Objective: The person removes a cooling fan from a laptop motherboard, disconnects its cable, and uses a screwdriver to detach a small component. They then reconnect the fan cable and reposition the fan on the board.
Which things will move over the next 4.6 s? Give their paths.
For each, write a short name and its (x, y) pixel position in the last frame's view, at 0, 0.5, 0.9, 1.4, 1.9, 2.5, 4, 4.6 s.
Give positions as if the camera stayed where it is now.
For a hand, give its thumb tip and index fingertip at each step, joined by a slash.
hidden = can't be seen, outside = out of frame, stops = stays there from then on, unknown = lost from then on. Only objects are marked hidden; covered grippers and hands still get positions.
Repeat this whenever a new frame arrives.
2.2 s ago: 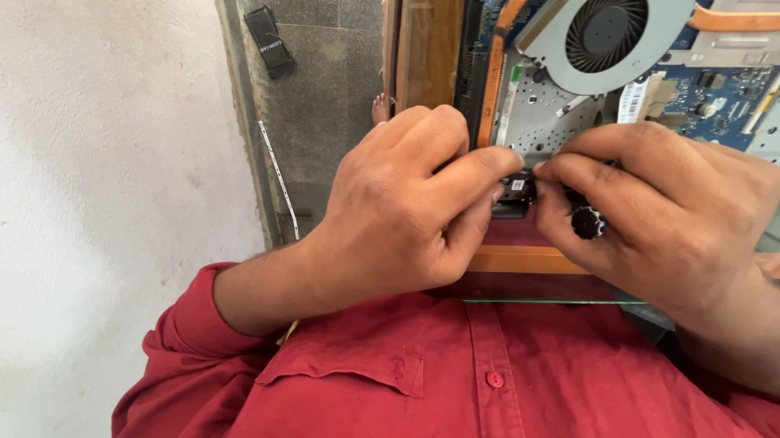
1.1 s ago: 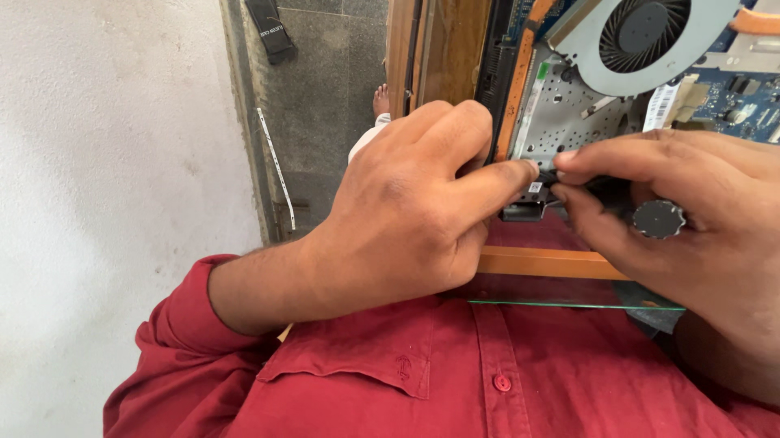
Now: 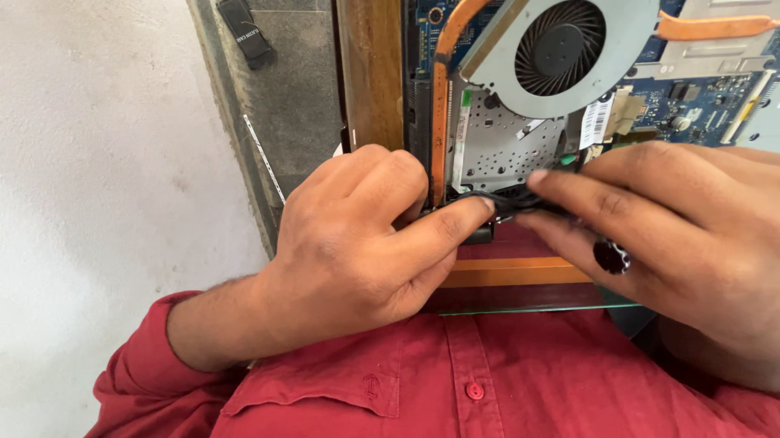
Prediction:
blue precision screwdriver: (609, 253) (595, 253) (588, 259) (589, 238) (598, 231) (659, 253) (567, 318) (588, 247)
black cable with white barcode label: (514, 198) (508, 195) (508, 196) (510, 192) (506, 184) (526, 178) (535, 178) (509, 188)
left hand: (455, 233)/(483, 206) (449, 225)/(480, 182) (447, 212)/(470, 190) (446, 217)/(478, 188) (472, 201)/(470, 187) (467, 186)/(470, 175) (461, 194)/(477, 181) (469, 196)/(468, 185)
right hand: (545, 223)/(551, 183) (558, 211)/(538, 180) (563, 196)/(546, 170) (545, 175)/(541, 166) (556, 181)/(539, 159) (579, 200)/(564, 168) (525, 276)/(525, 248) (538, 211)/(534, 167)

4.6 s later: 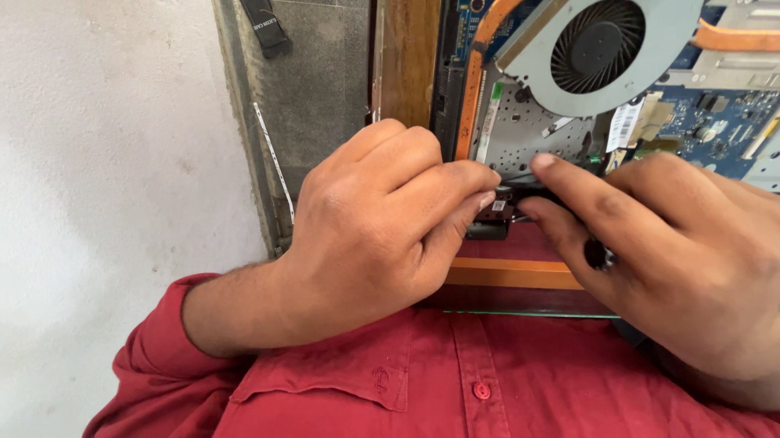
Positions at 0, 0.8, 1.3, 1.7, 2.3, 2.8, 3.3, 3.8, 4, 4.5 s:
blue precision screwdriver: (597, 253) (591, 247) (566, 288) (562, 284) (584, 264) (689, 263) (650, 295) (647, 293) (624, 297) (654, 247)
black cable with white barcode label: (526, 186) (520, 184) (529, 193) (535, 188) (529, 180) (550, 191) stops
left hand: (485, 191)/(486, 180) (484, 256)/(468, 202) (474, 218)/(480, 185) (483, 196)/(459, 197) (490, 184)/(474, 185) (414, 170)/(415, 156) (486, 251)/(480, 213) (487, 245)/(479, 207) (490, 245)/(479, 206) (479, 241)/(467, 209)
right hand: (549, 215)/(550, 169) (545, 187)/(547, 175) (522, 238)/(517, 215) (528, 230)/(519, 200) (540, 217)/(538, 186) (625, 270)/(663, 267) (621, 298)/(673, 338) (624, 299)/(705, 377) (597, 293)/(700, 384) (639, 218)/(675, 227)

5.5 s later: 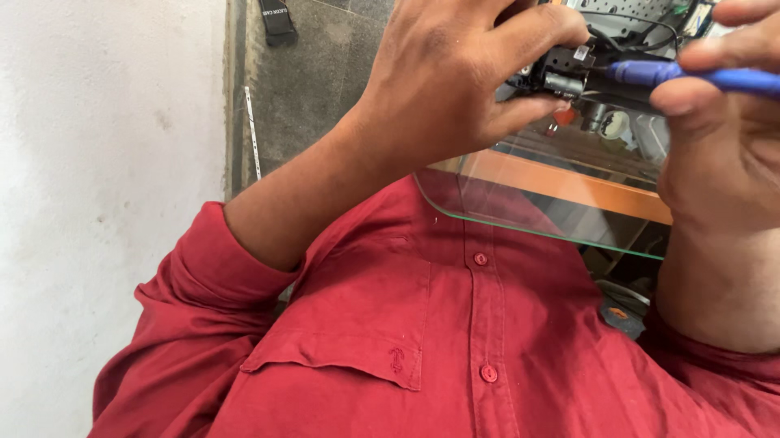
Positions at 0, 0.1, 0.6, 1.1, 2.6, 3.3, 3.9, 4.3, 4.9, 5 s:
blue precision screwdriver: (695, 77) (696, 58) (682, 72) (673, 102) (647, 211) (608, 163) (514, 155) (548, 92) (559, 66) (574, 70)
left hand: (551, 106)/(569, 37) (552, 107)/(568, 38) (579, 73)/(584, 39) (548, 88)/(569, 75) (489, 164)/(465, 147) (521, 161)/(521, 131) (464, 136)/(446, 122) (447, 99)/(466, 67) (482, 82)/(489, 64) (480, 83)/(484, 68)
right hand: (676, 86)/(707, 39) (695, 85)/(698, 51) (666, 81)/(698, 57) (649, 113)/(734, 96) (628, 207)/outside (562, 177)/(620, 178) (498, 155)/(518, 165) (508, 89)/(541, 79) (575, 57)/(662, 30) (581, 59)/(674, 35)

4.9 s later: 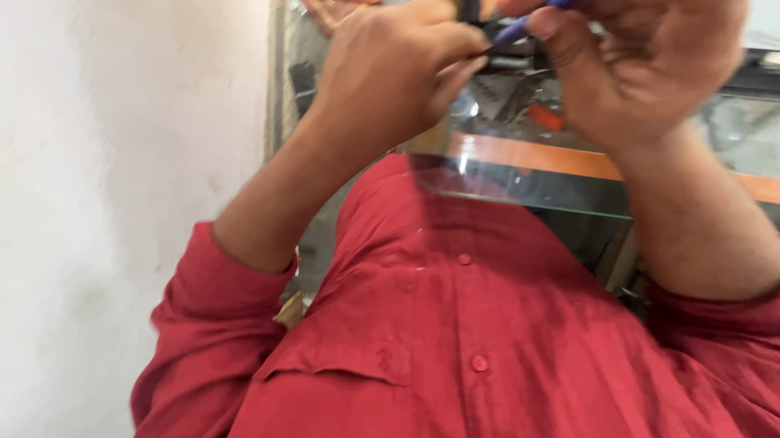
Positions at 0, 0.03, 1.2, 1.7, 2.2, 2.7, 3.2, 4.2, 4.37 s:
blue precision screwdriver: (534, 19) (547, 15) outside hidden hidden hidden hidden hidden hidden
black cable with white barcode label: (581, 25) (581, 25) (581, 25) (581, 25) (581, 25) (581, 25) (581, 25) outside outside
right hand: (552, 16)/outside (556, 13)/outside outside unknown

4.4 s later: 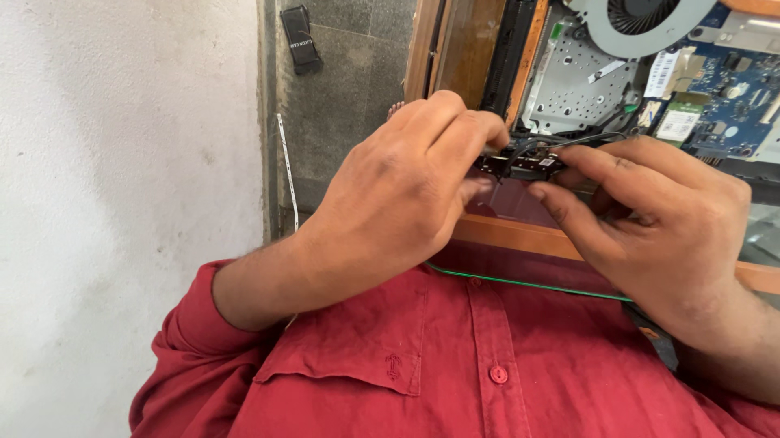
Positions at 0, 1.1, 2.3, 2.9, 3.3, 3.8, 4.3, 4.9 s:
black metal hinge bracket: (530, 163) (508, 144) (506, 155) (508, 153) (503, 156) (489, 158) (496, 155) (503, 157)
black cable with white barcode label: (573, 139) (547, 119) (520, 130) (516, 133) stops
left hand: (490, 184)/(496, 135) (480, 156)/(473, 147) (472, 163)/(464, 159) (470, 170)/(462, 141) (464, 169)/(468, 137) (454, 158)/(459, 141) (473, 168)/(464, 153) (479, 168)/(472, 142)
right hand: (543, 181)/(565, 152) (531, 157)/(557, 132) (561, 124)/(535, 115) (562, 125)/(536, 120) (545, 127)/(535, 126) (545, 124)/(538, 116) (542, 117)/(529, 114) (555, 118)/(530, 121)

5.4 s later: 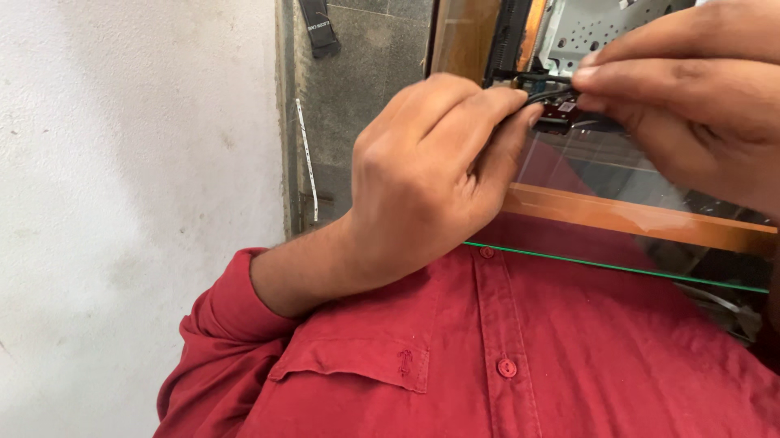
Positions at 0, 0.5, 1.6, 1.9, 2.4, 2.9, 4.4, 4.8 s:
black metal hinge bracket: (555, 114) (555, 112) (574, 107) (593, 89) (600, 73) (592, 70) (543, 92) (543, 92)
black cable with white barcode label: (569, 90) (600, 76) (643, 53) (647, 56) (640, 54) (632, 53) (622, 53) (639, 41)
left hand: (531, 107)/(519, 93) (524, 114)/(518, 107) (571, 108)/(538, 95) (600, 99)/(572, 73) (598, 91)/(589, 59) (590, 68)/(565, 42) outside outside
right hand: (612, 92)/(600, 82) (577, 133)/(598, 107) (779, 32)/outside outside outside outside outside outside

